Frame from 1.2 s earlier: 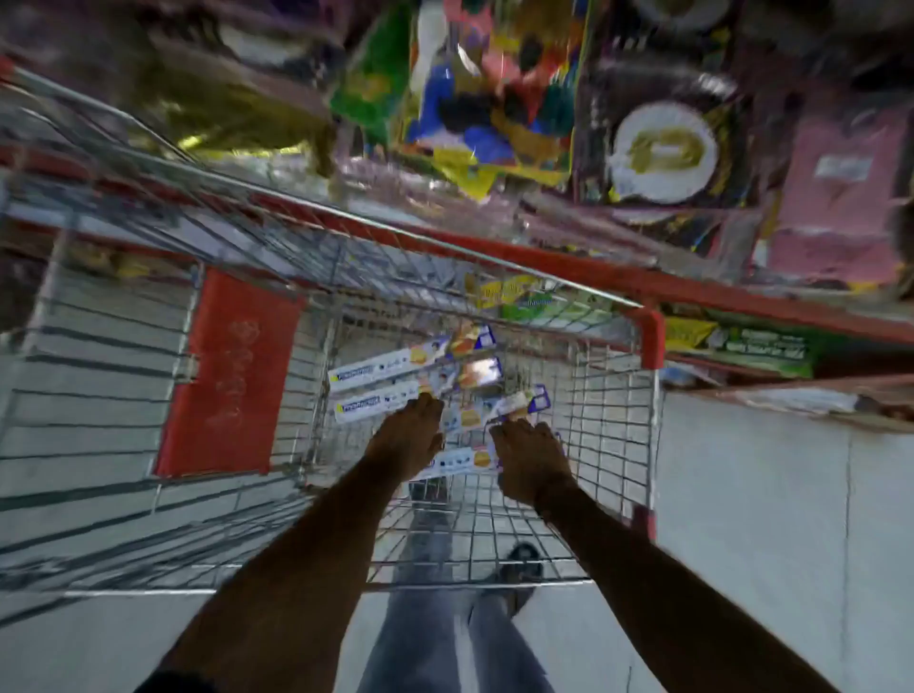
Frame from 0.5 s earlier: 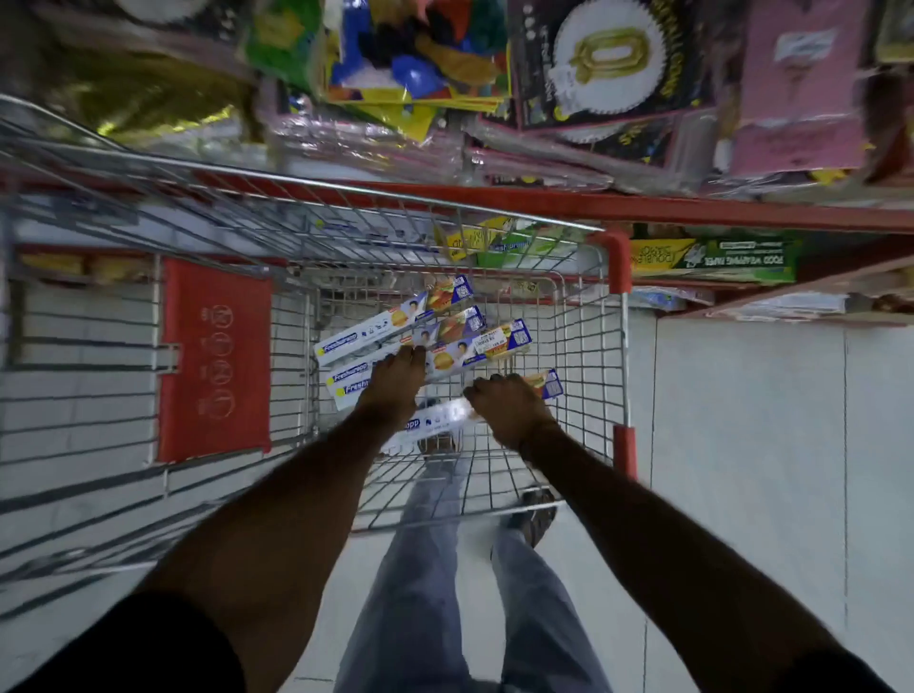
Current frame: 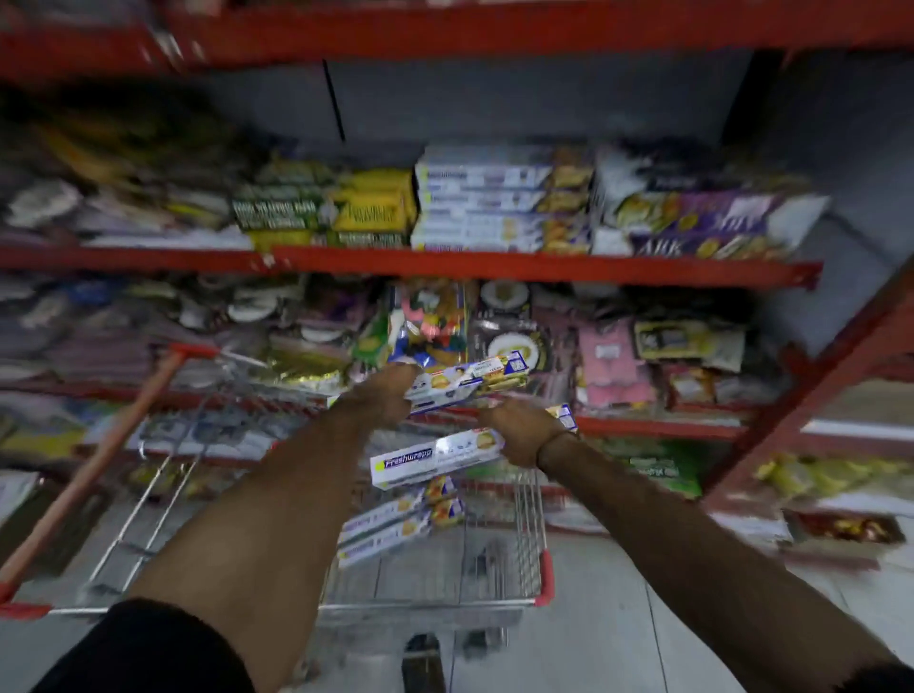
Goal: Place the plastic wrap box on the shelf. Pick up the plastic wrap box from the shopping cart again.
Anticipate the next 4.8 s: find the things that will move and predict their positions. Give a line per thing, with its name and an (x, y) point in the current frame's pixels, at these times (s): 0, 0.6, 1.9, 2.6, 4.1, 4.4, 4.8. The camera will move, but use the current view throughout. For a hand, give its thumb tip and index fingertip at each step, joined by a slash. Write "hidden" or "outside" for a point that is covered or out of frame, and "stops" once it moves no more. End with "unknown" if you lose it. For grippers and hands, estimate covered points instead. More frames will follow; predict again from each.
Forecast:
white Freshwrapp box: (433, 389) (467, 205) (487, 192) (491, 196) hidden hidden (497, 202)
white Freshwrapp box: (473, 446) (510, 305) (491, 227) (491, 222) hidden hidden (499, 224)
white Freshwrapp box: (386, 512) hidden hidden hidden (391, 506) (390, 503) (408, 400)
white Freshwrapp box: (396, 534) hidden hidden hidden (420, 535) (435, 529) (483, 432)
left hand: (403, 403)/(414, 374) (441, 215)/(456, 188) (470, 184)/(477, 180) (456, 231)/(461, 192) (390, 507)/(395, 501) (383, 513)/(395, 487) (403, 415)/(410, 383)
right hand: (499, 444)/(482, 424) (542, 315)/(531, 291) (523, 237)/(514, 212) (523, 241)/(519, 198) (440, 537)/(431, 524) (468, 534)/(450, 513) (513, 433)/(493, 408)

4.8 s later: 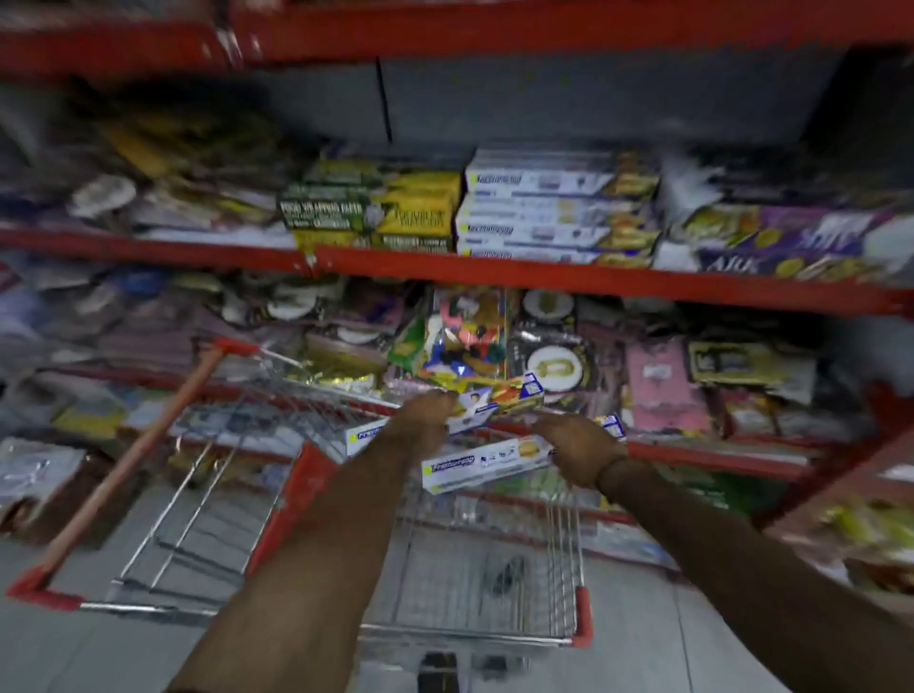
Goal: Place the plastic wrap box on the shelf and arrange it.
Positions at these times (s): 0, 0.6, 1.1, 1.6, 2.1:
white Freshwrapp box: (446, 413) (525, 210) (546, 188) (550, 190) (546, 169)
white Freshwrapp box: (523, 453) (577, 291) (572, 249) (543, 226) (550, 197)
left hand: (440, 429)/(448, 395) (519, 216)/(544, 177) (541, 196)/(567, 162) (543, 195)/(573, 166) (527, 219)/(527, 159)
right hand: (556, 457)/(536, 428) (611, 302)/(599, 276) (599, 264)/(594, 237) (582, 242)/(580, 213) (582, 210)/(577, 184)

